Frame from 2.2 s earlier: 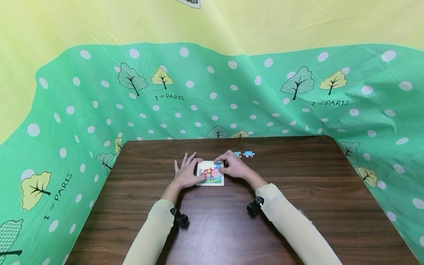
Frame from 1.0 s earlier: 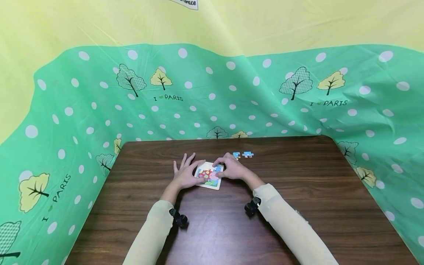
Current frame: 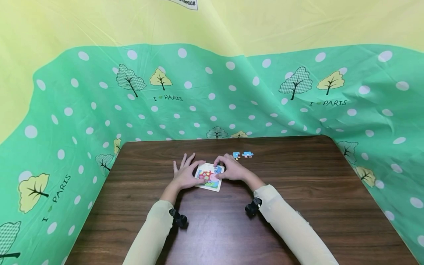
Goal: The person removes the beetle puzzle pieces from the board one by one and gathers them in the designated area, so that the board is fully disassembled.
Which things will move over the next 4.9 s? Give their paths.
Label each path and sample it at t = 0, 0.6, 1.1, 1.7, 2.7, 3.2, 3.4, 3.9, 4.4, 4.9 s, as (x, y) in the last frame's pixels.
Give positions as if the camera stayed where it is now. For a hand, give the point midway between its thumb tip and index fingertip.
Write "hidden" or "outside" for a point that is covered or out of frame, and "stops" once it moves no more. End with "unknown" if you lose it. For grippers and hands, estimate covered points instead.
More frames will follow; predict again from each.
blue corner puzzle piece: (219, 169) (219, 169) (219, 168) (219, 166) (221, 158) (225, 157) (228, 155) (233, 153) (241, 151) (248, 151)
right hand: (221, 173) (222, 171) (222, 171) (222, 169) (225, 161) (229, 158) (231, 156) (238, 154) (245, 152) (252, 151)

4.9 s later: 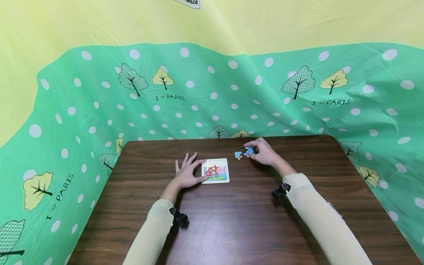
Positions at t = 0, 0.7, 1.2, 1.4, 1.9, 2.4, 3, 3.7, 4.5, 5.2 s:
blue corner puzzle piece: (250, 150) (258, 150) (261, 153) stops
right hand: (254, 151) (264, 151) (265, 153) (266, 153) (265, 154) (266, 153) (267, 153) (263, 152) (247, 155) (230, 159)

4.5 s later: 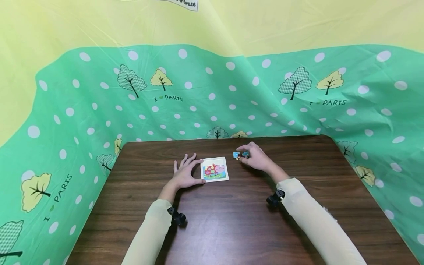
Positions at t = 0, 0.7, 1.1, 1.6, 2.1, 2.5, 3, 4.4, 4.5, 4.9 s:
right hand: (245, 155) (228, 159) (220, 162) (216, 166) (215, 169) stops

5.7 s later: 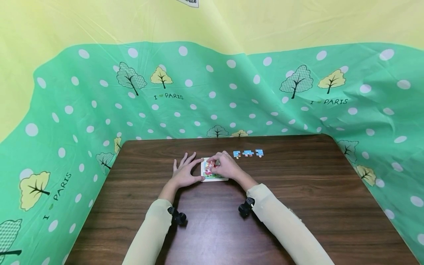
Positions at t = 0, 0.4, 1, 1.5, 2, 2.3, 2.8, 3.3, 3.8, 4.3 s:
blue and red edge puzzle piece: (210, 164) (214, 164) (222, 162) (230, 162) (236, 162) (238, 164) stops
right hand: (215, 166) (219, 166) (227, 164) (236, 163) (243, 163) stops

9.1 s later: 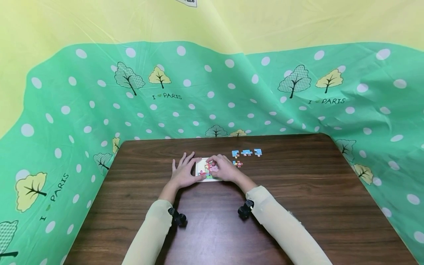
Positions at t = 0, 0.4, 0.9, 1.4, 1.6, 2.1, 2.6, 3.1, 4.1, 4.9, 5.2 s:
red and pink center puzzle piece: (209, 166) (209, 166) (210, 166) (211, 164) (213, 164) (217, 163) (224, 161) (233, 159) (247, 162) stops
right hand: (215, 169) (215, 169) (215, 169) (216, 167) (217, 166) (222, 164) (229, 161) (238, 160) (252, 160) (254, 162) (255, 162)

